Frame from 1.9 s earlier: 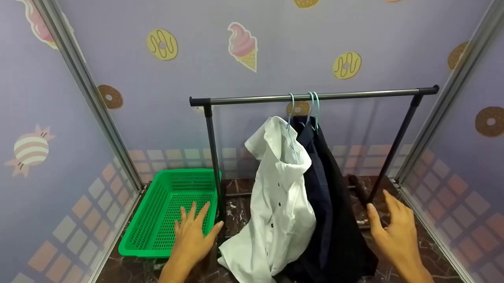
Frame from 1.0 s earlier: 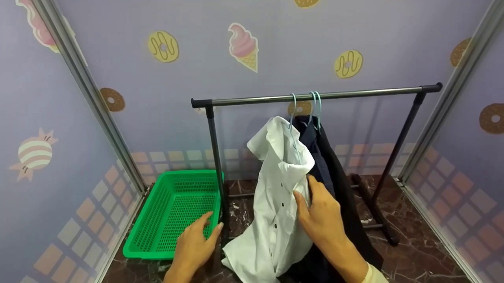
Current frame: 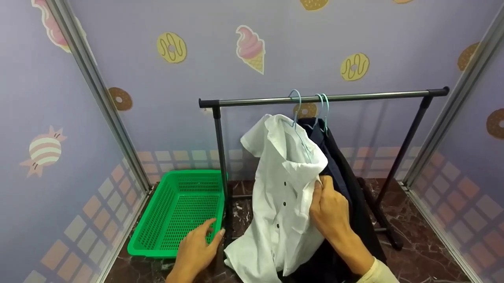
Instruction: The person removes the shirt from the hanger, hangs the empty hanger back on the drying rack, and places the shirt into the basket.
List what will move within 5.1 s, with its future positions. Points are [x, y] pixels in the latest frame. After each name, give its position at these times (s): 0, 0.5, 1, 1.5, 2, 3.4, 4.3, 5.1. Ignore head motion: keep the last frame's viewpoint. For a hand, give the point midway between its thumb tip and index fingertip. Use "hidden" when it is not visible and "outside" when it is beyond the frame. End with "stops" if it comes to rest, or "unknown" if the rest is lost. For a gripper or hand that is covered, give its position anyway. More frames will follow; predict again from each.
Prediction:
white button-up shirt: [282, 203] [283, 205] [283, 225] [282, 232] stops
light blue wire hanger: [295, 127] [290, 132] [277, 158] [268, 170] [265, 172] [264, 176] [258, 175] [253, 174]
left hand: [220, 221] [223, 217] [240, 210] [244, 191] [249, 167] [264, 172] [255, 167] [247, 162]
right hand: [315, 180] [316, 188] [317, 208] [312, 212] [313, 215] [301, 203] [309, 210] [320, 213]

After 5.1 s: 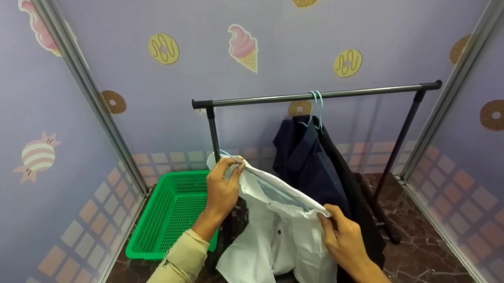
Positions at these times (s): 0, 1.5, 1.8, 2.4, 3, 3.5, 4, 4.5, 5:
light blue wire hanger: [249, 173] [240, 167] [245, 168] [245, 170] [253, 175] [253, 175] [253, 177] [253, 179] [258, 179]
left hand: [242, 162] [235, 157] [238, 157] [237, 159] [244, 163] [245, 164] [246, 165] [244, 167] [254, 169]
right hand: [317, 210] [326, 200] [329, 199] [330, 202] [323, 202] [322, 203] [321, 205] [312, 216] [297, 216]

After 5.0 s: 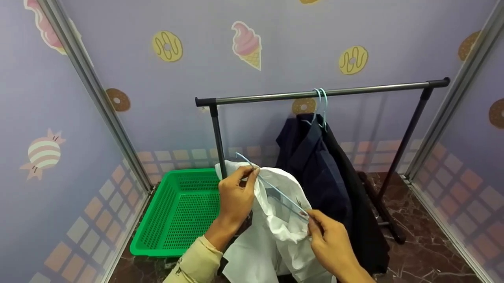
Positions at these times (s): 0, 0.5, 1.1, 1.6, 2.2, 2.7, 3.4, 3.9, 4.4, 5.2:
white button-up shirt: [276, 234] [277, 236] [277, 237] [274, 236] [273, 235] [272, 237] [271, 237] [270, 239] [271, 241] [274, 244]
light blue wire hanger: [261, 178] [270, 179] [272, 181] [274, 181] [294, 188] [309, 190] [314, 178] [300, 146] [288, 122] [284, 128]
left hand: [257, 167] [261, 168] [268, 174] [267, 174] [258, 170] [247, 165] [237, 167] [238, 172] [239, 174] [259, 190]
right hand: [300, 215] [303, 215] [308, 217] [313, 219] [337, 224] [353, 226] [349, 219] [328, 196] [306, 165] [306, 167]

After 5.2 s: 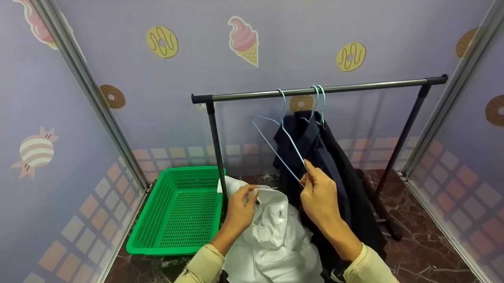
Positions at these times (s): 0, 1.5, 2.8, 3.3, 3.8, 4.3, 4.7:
white button-up shirt: [272, 242] [274, 238] [232, 198] [184, 189] [167, 199] [174, 206] [180, 211]
navy blue button-up shirt: [298, 189] [298, 189] [298, 189] [298, 189] [298, 189] [298, 189] [303, 201]
left hand: [256, 187] [267, 227] [204, 180] [158, 178] [145, 188] unknown
right hand: [303, 165] [290, 166] [310, 164] [317, 164] [324, 162] [327, 164] [330, 164]

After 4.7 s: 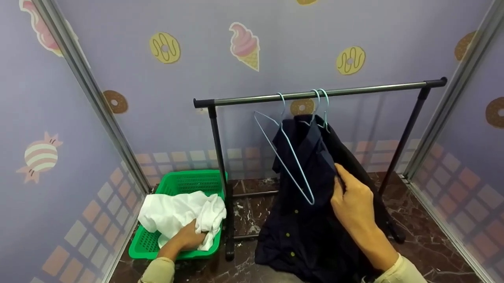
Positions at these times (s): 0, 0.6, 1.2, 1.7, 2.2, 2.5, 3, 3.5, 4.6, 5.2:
navy blue button-up shirt: [307, 203] [306, 203] [308, 203] [307, 202] [309, 199] [310, 202] [305, 210] [299, 220] [291, 224] [284, 227]
light blue wire hanger: [312, 120] [311, 121] [311, 121] [310, 121] [313, 115] [312, 122] [300, 143] [280, 162] [265, 169] [268, 171]
left hand: [204, 222] [204, 225] [200, 218] [199, 209] [206, 203] [210, 201] [223, 201] [239, 194] [265, 168] [267, 170]
right hand: [332, 167] [332, 167] [335, 171] [336, 168] [343, 168] [345, 176] [336, 197] [324, 212] [315, 216] [297, 202]

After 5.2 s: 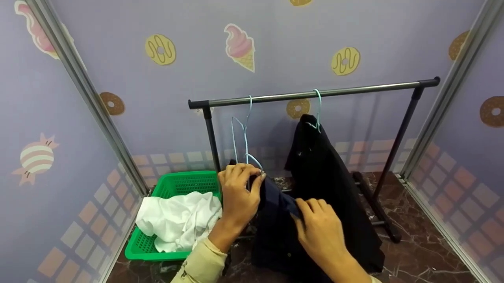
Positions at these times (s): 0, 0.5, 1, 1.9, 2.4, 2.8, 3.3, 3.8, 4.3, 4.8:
navy blue button-up shirt: [278, 226] [276, 227] [281, 228] [288, 227] [285, 228] [283, 228] [287, 228] [286, 229] [278, 223] [278, 226]
light blue wire hanger: [262, 171] [264, 172] [261, 173] [255, 171] stops
left hand: [261, 170] [264, 172] [261, 172] [254, 170] stops
right hand: [292, 202] [287, 198] [298, 203] [318, 204] [306, 200] [298, 202] [309, 208] [305, 198] [282, 216] [304, 200]

